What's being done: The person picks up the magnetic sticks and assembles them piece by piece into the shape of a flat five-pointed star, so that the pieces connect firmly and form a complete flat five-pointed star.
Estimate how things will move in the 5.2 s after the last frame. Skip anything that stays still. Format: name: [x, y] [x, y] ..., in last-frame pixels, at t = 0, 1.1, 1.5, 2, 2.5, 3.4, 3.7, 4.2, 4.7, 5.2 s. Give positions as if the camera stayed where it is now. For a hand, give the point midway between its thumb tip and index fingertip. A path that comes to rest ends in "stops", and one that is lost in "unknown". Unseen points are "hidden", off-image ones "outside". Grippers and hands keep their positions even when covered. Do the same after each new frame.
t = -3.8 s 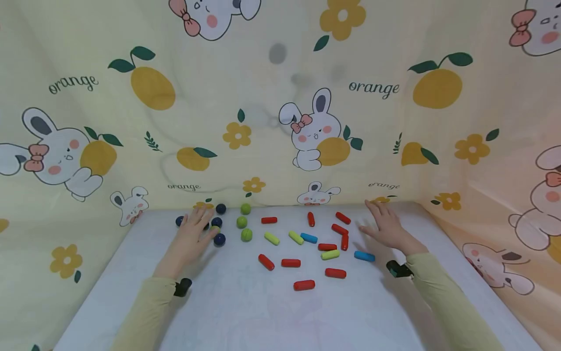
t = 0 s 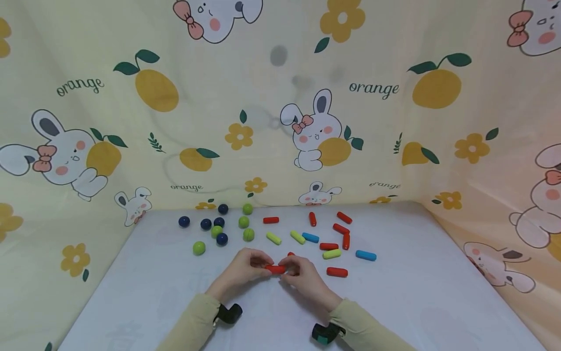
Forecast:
red magnetic stick: [276, 269] [280, 284] stops
green magnetic ball: [248, 235] [248, 235] [248, 235] [248, 235] [249, 236] [254, 265] [260, 273] [264, 279] stops
left hand: [278, 267] [277, 271] [256, 243] [255, 235] [258, 235] [264, 263] [269, 270] stops
right hand: [284, 270] [289, 282] [288, 282] [288, 282] [288, 282] [289, 280] [289, 280] [290, 279] [305, 265] [310, 266]

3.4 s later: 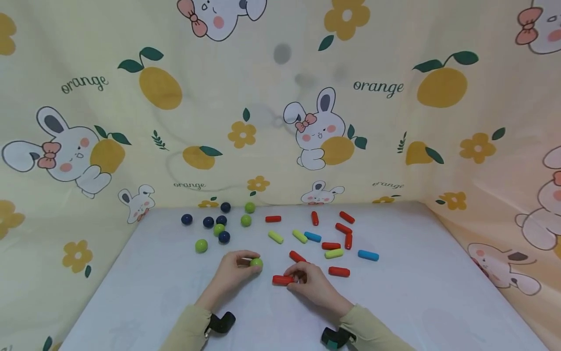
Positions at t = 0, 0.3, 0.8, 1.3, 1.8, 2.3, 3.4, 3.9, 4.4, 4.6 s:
red magnetic stick: hidden hidden hidden hidden [312, 264] [313, 263] [301, 258] [281, 260] [278, 265] [278, 264]
red magnetic stick: [297, 257] [297, 257] [297, 257] [297, 257] [297, 257] [299, 255] [301, 243] stops
green magnetic ball: [256, 263] [262, 272] [266, 277] [265, 277] [266, 277] [267, 277] [269, 279] stops
left hand: [266, 261] [271, 269] [276, 272] [275, 273] [274, 272] [274, 273] stops
right hand: [290, 279] [291, 278] [292, 278] [307, 264] [312, 265] [309, 266] [303, 249] [287, 250] stops

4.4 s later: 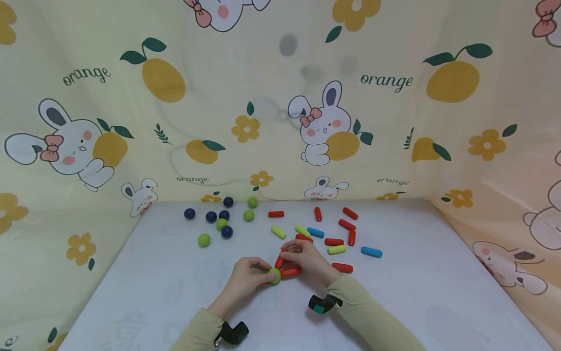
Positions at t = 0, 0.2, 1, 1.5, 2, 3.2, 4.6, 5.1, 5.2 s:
red magnetic stick: [290, 272] [291, 273] [288, 270] [285, 266] [289, 263] [288, 257] hidden [289, 256] [289, 256]
green magnetic ball: [274, 276] [274, 276] [273, 277] [279, 282] [291, 280] [297, 270] hidden [298, 271] [298, 271]
green magnetic ball: [204, 240] [204, 240] [204, 240] [204, 240] [204, 240] [204, 240] [205, 241] [226, 244] [236, 248]
left hand: [279, 272] [279, 272] [279, 268] [282, 266] [278, 265] [270, 262] [214, 238] [234, 242] [242, 245]
right hand: [287, 250] [291, 248] [296, 277] [296, 268] stops

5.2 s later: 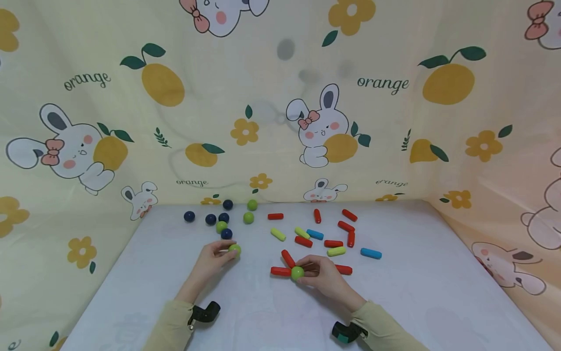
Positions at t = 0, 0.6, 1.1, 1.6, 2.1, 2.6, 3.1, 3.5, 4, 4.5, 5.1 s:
green magnetic ball: [235, 251] [258, 256] [267, 251] [272, 252] [275, 251] [282, 247] stops
dark blue magnetic ball: [226, 234] [226, 234] [226, 234] [226, 234] [226, 234] [226, 234] [226, 234] [226, 234] [226, 234] [227, 235] [242, 253]
left hand: [242, 247] [266, 252] [273, 246] [277, 246] [274, 245] [279, 247] [279, 246] [273, 250] [230, 223] [234, 230] [250, 250]

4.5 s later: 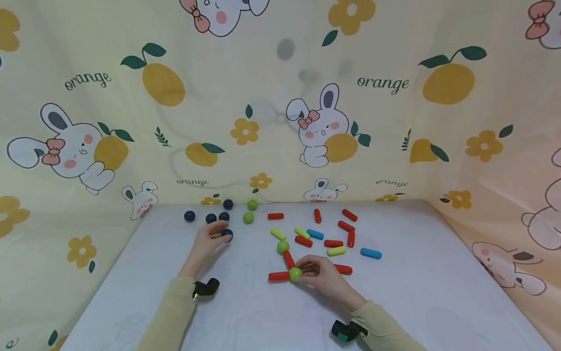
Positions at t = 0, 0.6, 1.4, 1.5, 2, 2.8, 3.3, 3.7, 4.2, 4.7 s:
red magnetic stick: [288, 259] [288, 260] [290, 260] [290, 260] [290, 262] [285, 275] [279, 289] stops
red magnetic stick: [279, 276] [279, 276] [278, 274] [277, 274] [273, 273] [265, 272] stops
red magnetic stick: [343, 269] [343, 269] [343, 269] [343, 269] [343, 269] [343, 269] [343, 269] [343, 269] [341, 268] [321, 257]
green magnetic ball: [295, 275] [295, 275] [295, 275] [294, 276] [290, 280] [271, 287] [261, 293] stops
green magnetic ball: [282, 248] [283, 248] [285, 247] [286, 247] [289, 250] [296, 264] [296, 286] stops
dark blue magnetic ball: [227, 235] [242, 253] [262, 271] [261, 271] [258, 267] [259, 257] [266, 258] stops
left hand: [235, 229] [250, 250] [270, 269] [269, 268] [266, 264] [264, 254] [272, 256] stops
right hand: [301, 271] [301, 271] [301, 271] [300, 272] [298, 251] [297, 263] [305, 280] [334, 259] [342, 267] [322, 257]

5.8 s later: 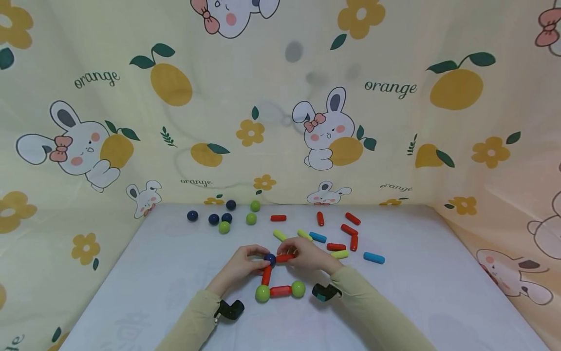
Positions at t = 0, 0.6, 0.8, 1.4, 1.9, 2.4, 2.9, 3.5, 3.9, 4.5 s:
red magnetic stick: [280, 292] [283, 291] [283, 290] [290, 285] [303, 277] [305, 277] [305, 276] hidden hidden hidden
red magnetic stick: [266, 276] [267, 276] [267, 276] [268, 276] [276, 283] stops
red magnetic stick: [284, 258] [283, 258] [283, 258] [274, 250] [264, 259] [261, 262] stops
green magnetic ball: [263, 293] [265, 295] [265, 295] [274, 292] [292, 291] stops
green magnetic ball: [298, 289] [300, 286] [300, 286] [305, 276] [311, 264] stops
dark blue magnetic ball: [270, 260] [269, 261] [269, 261] [262, 259] [261, 276] stops
left hand: [275, 257] [277, 257] [276, 257] [270, 257] [270, 270] [270, 263] [268, 262] [266, 256] [262, 252] [239, 230]
right hand: [287, 258] [290, 253] [299, 254] [304, 276] [313, 264] [313, 263] [310, 256] [276, 269] [268, 272] [268, 270]

